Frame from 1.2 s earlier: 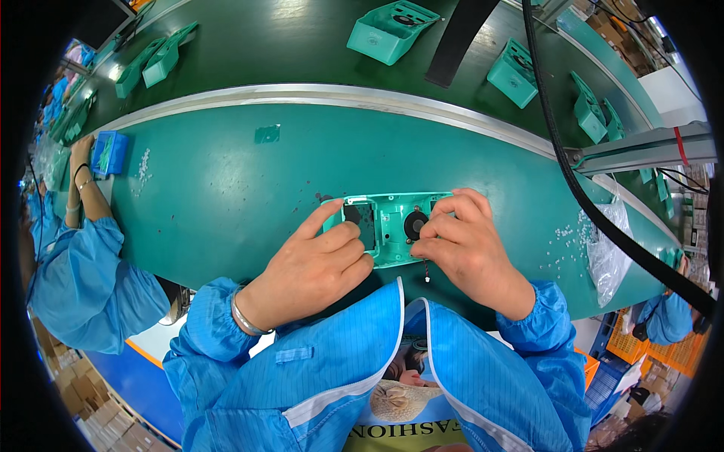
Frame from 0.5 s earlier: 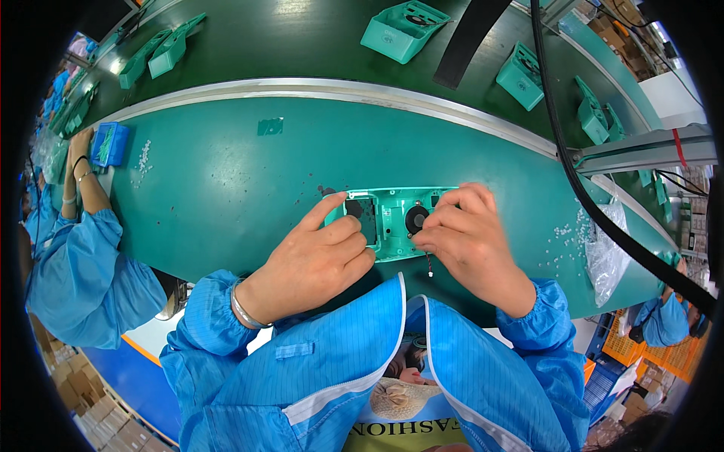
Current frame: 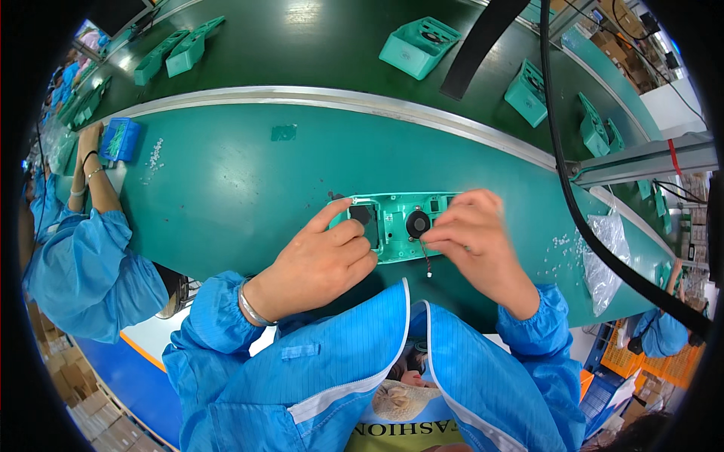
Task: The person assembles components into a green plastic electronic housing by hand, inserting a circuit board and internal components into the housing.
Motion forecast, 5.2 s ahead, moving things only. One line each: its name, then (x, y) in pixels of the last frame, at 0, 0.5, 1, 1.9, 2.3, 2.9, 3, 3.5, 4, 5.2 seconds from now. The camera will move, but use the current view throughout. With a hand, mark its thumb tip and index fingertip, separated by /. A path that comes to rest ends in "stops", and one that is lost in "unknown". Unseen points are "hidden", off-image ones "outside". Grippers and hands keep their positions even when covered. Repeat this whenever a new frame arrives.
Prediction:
green plastic housing with speaker: (398, 227) (275, 36) (356, 34) stops
green plastic housing with speaker: (190, 50) (190, 50) (203, 40) (343, 177) (382, 223) (405, 231) (409, 234) (405, 230) (402, 232) (414, 238)
small clear plastic piece: hidden hidden hidden hidden hidden hidden hidden hidden (566, 251) (431, 206)
left hand: (354, 267)/(361, 260) (293, 75)/(290, 71) (201, 58)/(191, 47) (305, 237)/(312, 218) (332, 271)/(357, 260) (355, 282)/(382, 271) (362, 286)/(389, 274) (356, 284)/(380, 272) (351, 282)/(377, 271) (390, 293)/(410, 281)
right hand: (435, 247)/(434, 239) (448, 268)/(450, 262) (443, 279)/(443, 266) (559, 248)/(562, 249) (559, 252)/(562, 252) (566, 257)/(568, 256) (566, 254)/(569, 253) (571, 253)/(573, 252) (567, 254)/(569, 252) (435, 213)/(437, 205)

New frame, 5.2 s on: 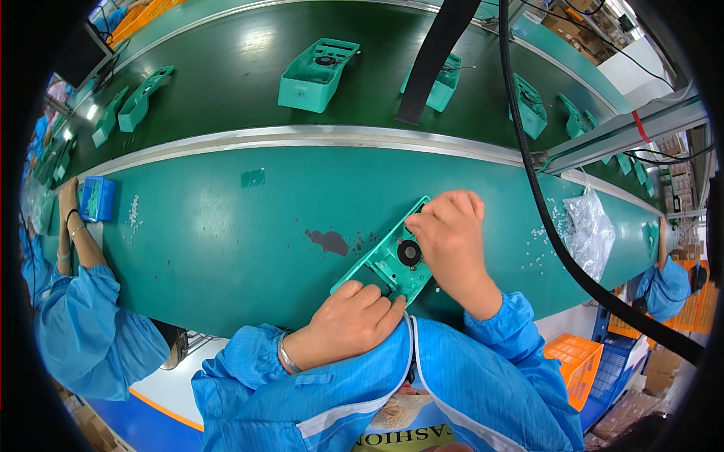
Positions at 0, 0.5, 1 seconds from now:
green plastic housing with speaker: (396, 260) (388, 255) (378, 244)
left hand: (382, 315)/(400, 300) (372, 313)/(389, 299) (360, 304)/(373, 286)
right hand: (413, 230)/(413, 223) (404, 249)/(402, 229) (551, 238)/(555, 237)

